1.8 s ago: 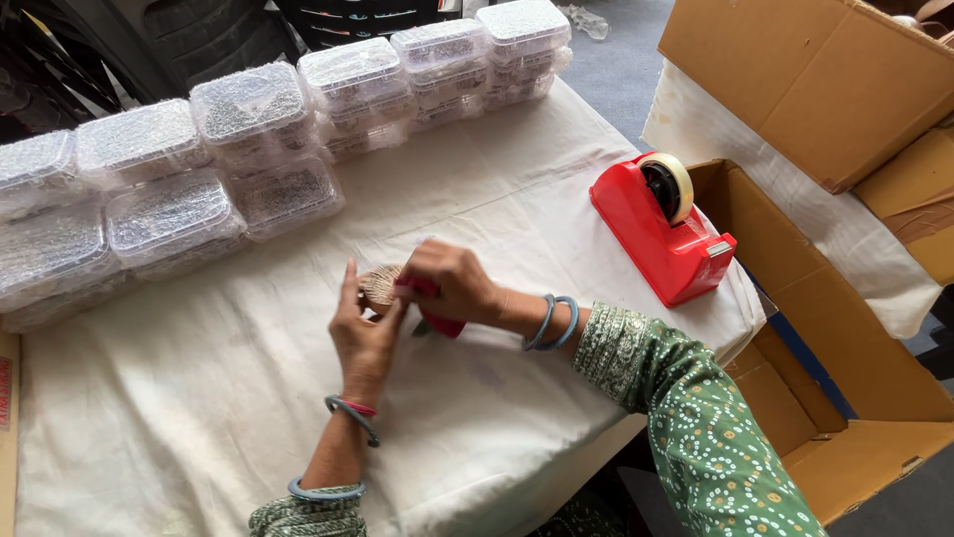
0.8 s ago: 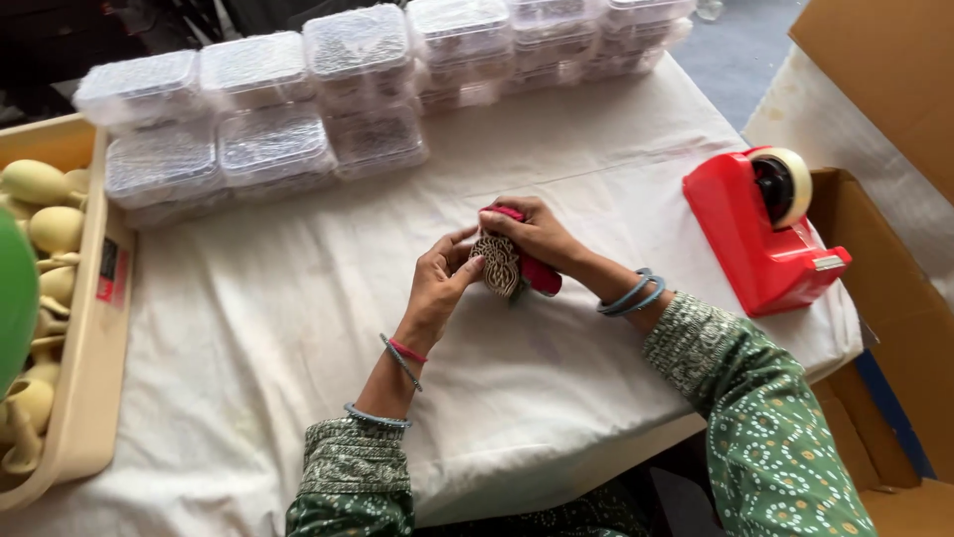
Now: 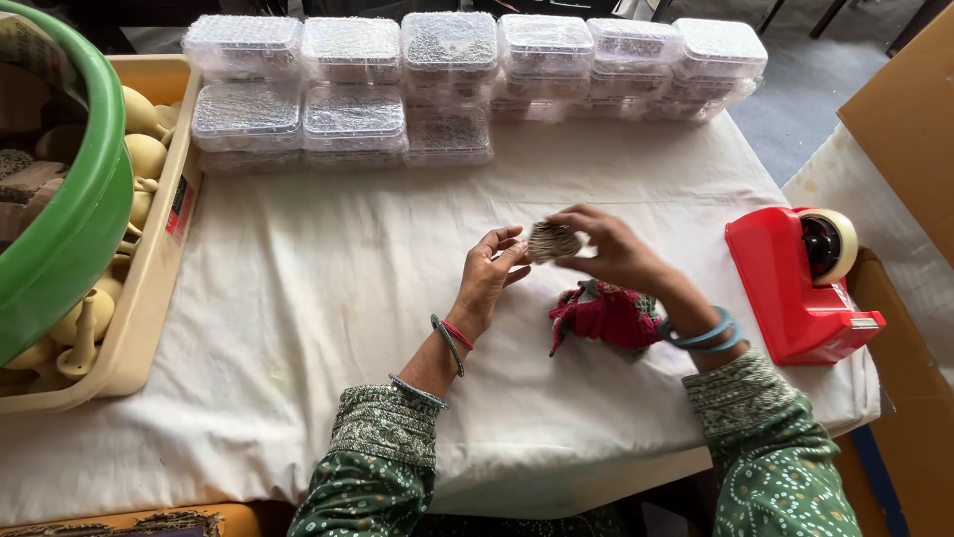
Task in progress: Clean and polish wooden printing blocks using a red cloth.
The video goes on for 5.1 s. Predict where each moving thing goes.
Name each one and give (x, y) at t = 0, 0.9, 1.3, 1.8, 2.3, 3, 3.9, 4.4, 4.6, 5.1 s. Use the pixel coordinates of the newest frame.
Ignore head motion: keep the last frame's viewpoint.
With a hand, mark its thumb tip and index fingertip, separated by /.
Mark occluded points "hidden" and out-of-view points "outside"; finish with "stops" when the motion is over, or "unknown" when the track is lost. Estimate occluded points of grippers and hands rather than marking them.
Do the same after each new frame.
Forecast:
red cloth: (608, 318) (608, 318) (564, 256) (504, 252) (505, 256) (503, 260) (505, 258) (501, 259) (501, 258) (526, 240)
leaf-shaped carved wooden printing block: (553, 242) (611, 229) stops
paisley-shaped carved wooden printing block: hidden hidden hidden hidden hidden hidden hidden outside (211, 79) (456, 238)
left hand: (525, 246)/(523, 230) (528, 264)/(527, 254) (520, 261)/(518, 248) (313, 219)/(292, 171) outside outside outside outside (160, 51)/(207, 40) (442, 212)/(457, 228)
right hand: (555, 264)/(548, 215) (612, 315)/(581, 269) (547, 262)/(530, 234) (510, 272)/(498, 233) (510, 275)/(498, 237) (510, 278)/(497, 240) (509, 278)/(499, 237) (501, 282)/(487, 235) (504, 276)/(487, 249) (513, 243)/(507, 224)

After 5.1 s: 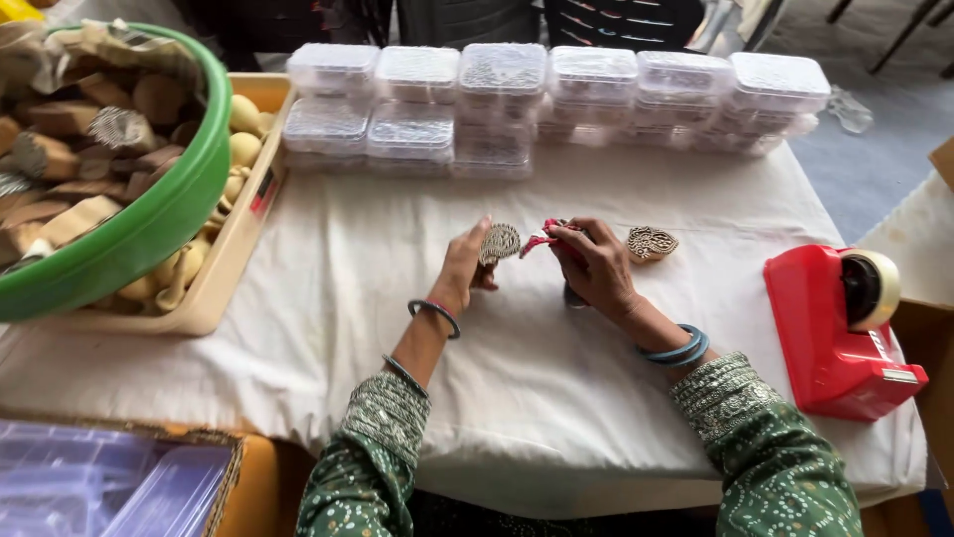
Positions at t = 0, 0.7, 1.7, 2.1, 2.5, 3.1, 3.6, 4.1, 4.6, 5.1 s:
red cloth: (563, 251) (555, 274) (521, 280) (530, 269) (524, 266) (562, 271) (522, 296) (554, 289) (557, 268) (536, 275)
paisley-shaped carved wooden printing block: (499, 243) (517, 249) (525, 252) (527, 284) (522, 284) (533, 278) (501, 240) (513, 221) (530, 241) (521, 238)
left hand: (488, 217)/(502, 234) (526, 242)/(526, 241) (506, 234)/(527, 265) (519, 239)/(544, 256) (512, 237)/(537, 259) (527, 247)/(549, 275) (471, 224)/(512, 235) (489, 221)/(517, 217) (515, 231)/(530, 222) (499, 231)/(524, 227)
right hand: (550, 253)/(546, 233) (546, 260)/(541, 244) (522, 285)/(519, 272) (531, 277)/(528, 264) (530, 273)/(527, 260) (559, 241)/(548, 235) (513, 297)/(509, 276) (545, 263)/(542, 254) (551, 251)/(554, 233) (537, 277)/(531, 256)

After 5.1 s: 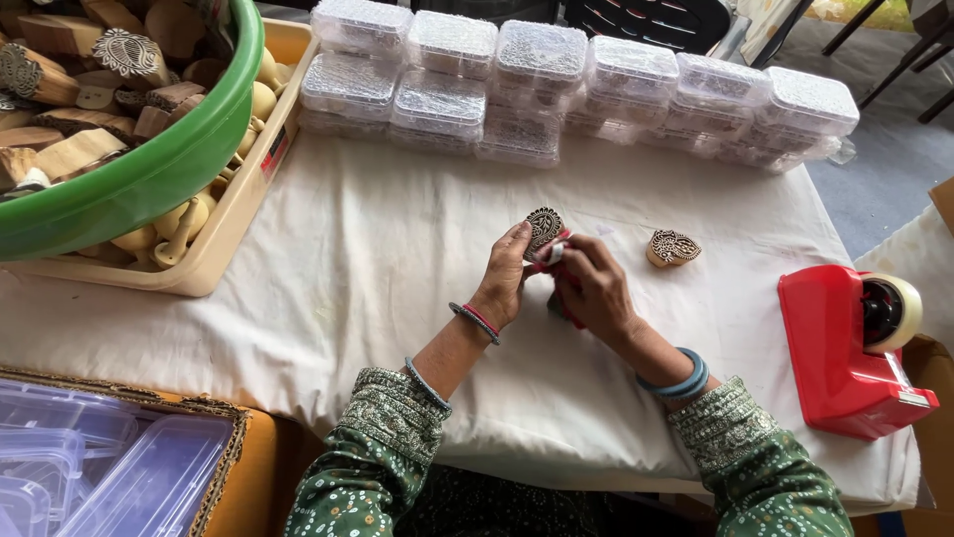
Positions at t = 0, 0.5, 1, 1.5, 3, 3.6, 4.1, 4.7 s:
red cloth: (559, 272) (599, 252) (586, 257) (572, 265) (554, 271) (555, 268) (610, 240) (588, 250)
paisley-shaped carved wooden printing block: (543, 231) (542, 232) (569, 274) (539, 238) (539, 226) (552, 238) stops
left hand: (522, 221)/(547, 221) (524, 225)/(538, 209) (569, 248)/(590, 248) (542, 231)/(541, 214) (532, 222)/(550, 222) (531, 224)/(568, 237) (567, 253)/(550, 219) (560, 264)/(543, 224)
right hand: (559, 273)/(557, 251) (602, 238)/(604, 223) (597, 230)/(588, 243) (570, 255)/(577, 230) (557, 286)/(554, 269) (557, 284)/(553, 262) (603, 239)/(608, 215) (587, 262)/(586, 232)

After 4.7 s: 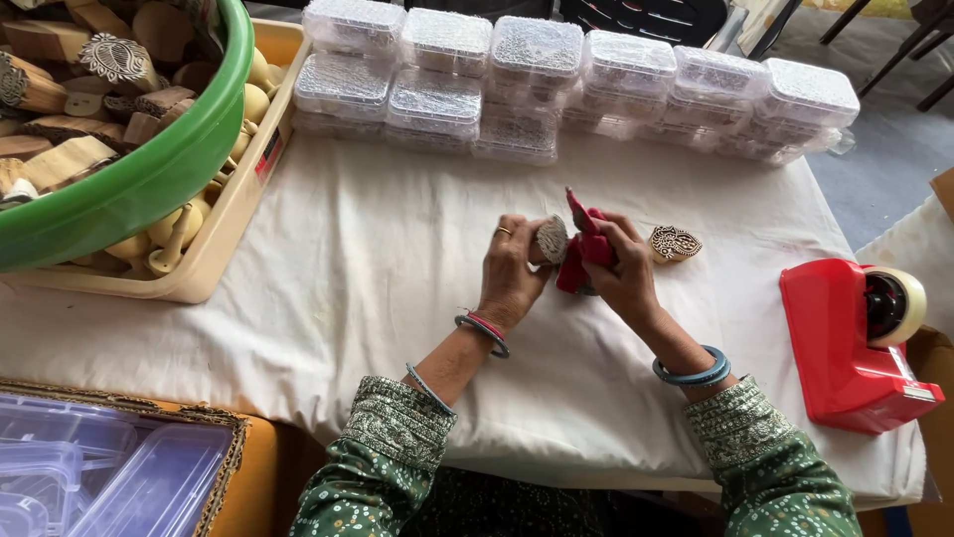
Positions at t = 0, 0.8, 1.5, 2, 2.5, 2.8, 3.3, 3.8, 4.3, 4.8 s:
red cloth: (584, 246) (583, 254) (592, 257) (578, 255) (588, 242) (585, 254) (587, 244) (563, 246) (580, 256) (626, 234)
paisley-shaped carved wooden printing block: (549, 242) (546, 240) (554, 243) (555, 264) (535, 234) (557, 241) (556, 240) (533, 248) (548, 229) (549, 264)
left hand: (557, 260)/(539, 221) (563, 262)/(546, 221) (567, 273)/(542, 206) (568, 280)/(571, 206) (552, 257)/(517, 181) (544, 271)/(553, 191) (563, 261)/(558, 224) (554, 254)/(549, 220) (543, 241)/(519, 198) (534, 230)/(561, 230)
right hand: (584, 258)/(582, 228) (576, 263)/(578, 235) (601, 271)/(582, 234) (579, 266)/(575, 236) (578, 247)/(583, 225) (571, 260)/(573, 234) (577, 257)/(589, 224) (568, 262)/(562, 231) (573, 256)/(578, 239) (615, 239)/(627, 215)

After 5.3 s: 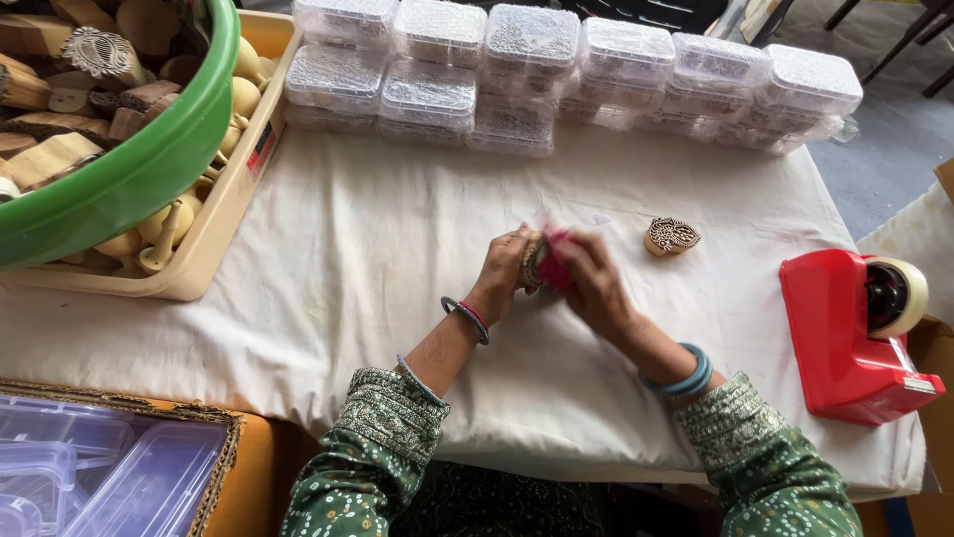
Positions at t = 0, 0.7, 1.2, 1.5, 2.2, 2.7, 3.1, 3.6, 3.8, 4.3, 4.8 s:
red cloth: (556, 260) (583, 227) (600, 222) (571, 244) (640, 200) (587, 227) (633, 191) (648, 200) (638, 196) (619, 209) (692, 292)
paisley-shaped carved wooden printing block: (532, 265) (548, 258) (565, 257) (533, 233) (587, 211) (569, 209) (594, 204) (572, 189) (595, 205) (591, 219) (584, 211)
left hand: (520, 224)/(546, 238) (538, 224)/(559, 237) (557, 241)/(567, 239) (526, 219)/(528, 199) (573, 209)/(558, 193) (557, 203)/(563, 196) (590, 210)/(588, 209) (572, 194)/(556, 164) (604, 231)/(588, 174) (607, 239)/(602, 190) (588, 222)/(579, 199)
right hand: (560, 274)/(554, 248) (586, 247)/(588, 220) (587, 230)/(595, 214) (561, 262)/(571, 240) (627, 203)/(641, 186) (590, 242)/(592, 220) (618, 214)/(631, 189) (630, 214)/(651, 194) (622, 212)/(641, 189) (614, 221)/(616, 200) (667, 291)/(660, 248)

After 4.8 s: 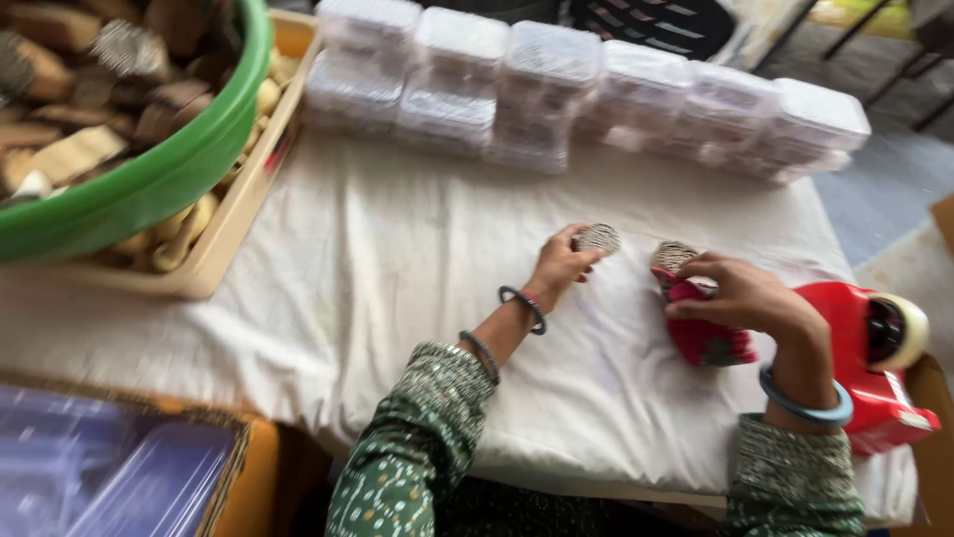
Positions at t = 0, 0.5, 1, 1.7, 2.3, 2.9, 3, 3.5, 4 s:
red cloth: (704, 325) (706, 322) (706, 322) (706, 322) (691, 309) (642, 303) (636, 302) (629, 298) (624, 305)
paisley-shaped carved wooden printing block: (598, 240) (620, 253) (611, 246) (666, 229) (641, 252) stops
left hand: (599, 250)/(591, 226) (613, 268)/(609, 246) (612, 260)/(606, 243) (603, 237)/(596, 224) (612, 247)/(618, 246) (600, 225)/(589, 219) (593, 214)/(582, 197) outside outside
right hand: (678, 323)/(671, 279) (539, 316)/(531, 267) (540, 356)/(541, 320) (637, 262)/(653, 214) (672, 307)/(691, 271) (651, 316)/(642, 285) (646, 313)/(641, 286) (637, 304)/(627, 284) (634, 317)/(627, 288)

